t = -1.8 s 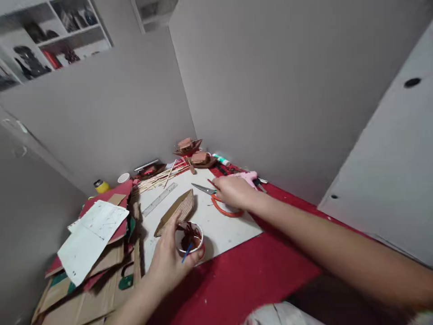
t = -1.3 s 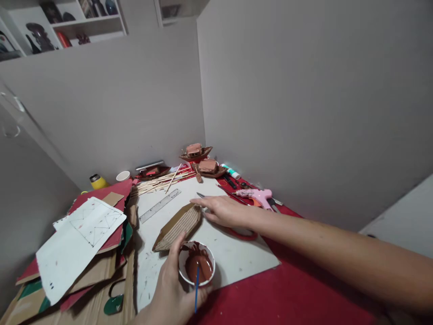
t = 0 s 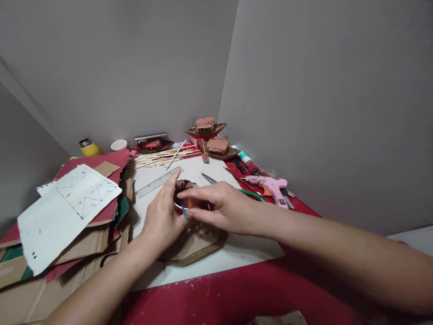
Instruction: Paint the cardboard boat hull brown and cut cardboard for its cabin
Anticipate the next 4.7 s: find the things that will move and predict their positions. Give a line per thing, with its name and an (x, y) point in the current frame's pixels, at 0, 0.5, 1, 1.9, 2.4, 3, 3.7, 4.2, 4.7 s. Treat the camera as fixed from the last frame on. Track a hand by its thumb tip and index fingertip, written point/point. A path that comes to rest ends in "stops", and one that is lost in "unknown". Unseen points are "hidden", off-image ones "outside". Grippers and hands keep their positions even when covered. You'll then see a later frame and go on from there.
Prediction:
thin blue paintbrush: (183, 209) (188, 208) (198, 183) (210, 223) (208, 229) (242, 217) (235, 225) (219, 233) (211, 239)
left hand: (188, 208)/(180, 171) (179, 210)/(174, 175) (180, 207)/(171, 177) (184, 276)/(196, 262) (183, 266)/(193, 258) stops
right hand: (187, 212)/(175, 203) (182, 212)/(179, 218) (204, 172)/(200, 182) (219, 209)/(215, 223) (206, 228)/(203, 232) (236, 216)/(232, 222) (228, 227)/(220, 226) (226, 237)/(210, 228) (222, 244)/(204, 235)

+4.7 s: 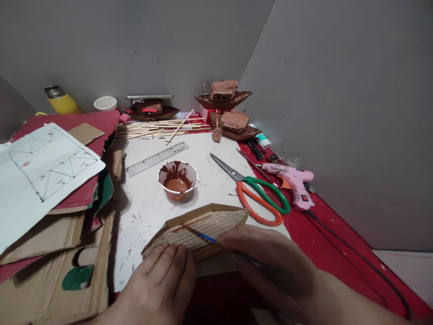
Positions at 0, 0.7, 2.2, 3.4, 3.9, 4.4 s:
thin blue paintbrush: (230, 249) (216, 179) hidden (221, 235) (263, 224) (266, 223)
left hand: (183, 280)/(195, 261) (182, 272)/(191, 258) (175, 265)/(188, 252) (156, 238)/(164, 234) (157, 236)/(165, 228) (165, 246)/(167, 227)
right hand: (242, 253)/(223, 247) (211, 181)/(204, 188) unknown

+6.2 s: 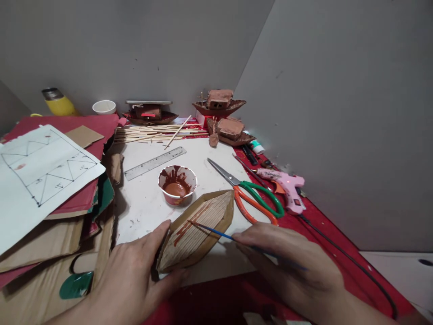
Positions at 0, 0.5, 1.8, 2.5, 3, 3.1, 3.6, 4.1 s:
thin blue paintbrush: (242, 243) (233, 253) (290, 195) (209, 166) (247, 211) (255, 219) (254, 213) (250, 226)
right hand: (246, 244)/(237, 243) (237, 254)/(225, 251) (263, 188)/(254, 192) (205, 168)/(199, 176) unknown

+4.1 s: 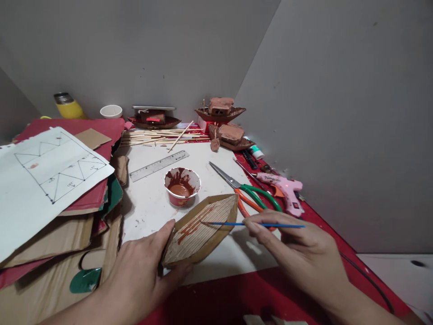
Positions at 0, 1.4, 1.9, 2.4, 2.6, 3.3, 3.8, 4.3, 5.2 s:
thin blue paintbrush: (252, 225) (290, 185) (194, 180) (242, 170) (280, 194) (239, 224) (276, 214) (244, 238) (236, 234)
right hand: (249, 223)/(245, 229) (272, 181)/(266, 187) (190, 185)/(186, 190) (239, 166)/(238, 175) (278, 185)/(274, 194) (240, 218)/(241, 228) (277, 215)/(269, 216) (244, 236)/(238, 240) (236, 235)/(227, 237)

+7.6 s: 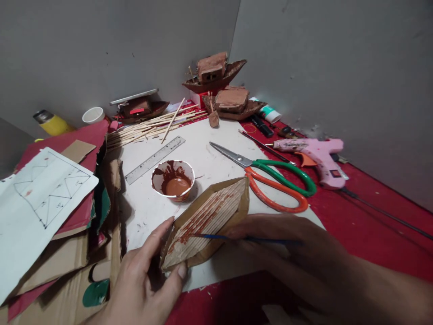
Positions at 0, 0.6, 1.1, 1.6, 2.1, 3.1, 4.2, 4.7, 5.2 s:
cardboard boat hull: (206, 224) (209, 224) (210, 224) (211, 224) (210, 224) (213, 225) stops
thin blue paintbrush: (244, 238) (238, 256) (248, 238) (250, 245) (248, 257) (247, 245) (237, 257) (241, 252) (248, 238)
right hand: (249, 245)/(230, 243) (247, 257)/(230, 250) (254, 244)/(237, 241) (252, 247)/(235, 248) (256, 262)/(237, 261) (251, 255)/(233, 254) (248, 260)/(229, 260) (250, 256)/(230, 255) (251, 242)/(238, 247)

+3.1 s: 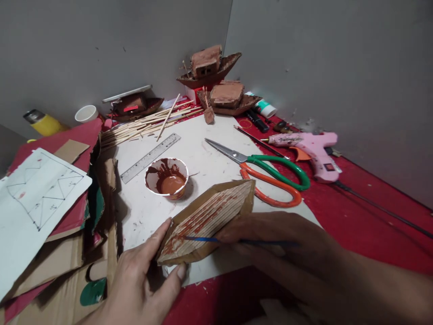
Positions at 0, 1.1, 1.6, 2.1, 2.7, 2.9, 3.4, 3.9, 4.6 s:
thin blue paintbrush: (238, 241) (229, 253) (232, 248) (239, 234) (235, 248) (240, 241) (240, 247) (248, 237) (264, 222)
right hand: (242, 250)/(224, 251) (239, 256)/(221, 256) (242, 252)/(220, 252) (242, 238)/(229, 243) (245, 249)/(226, 250) (247, 251)/(229, 253) (248, 249)/(230, 252) (249, 240)/(231, 242) (253, 224)/(240, 227)

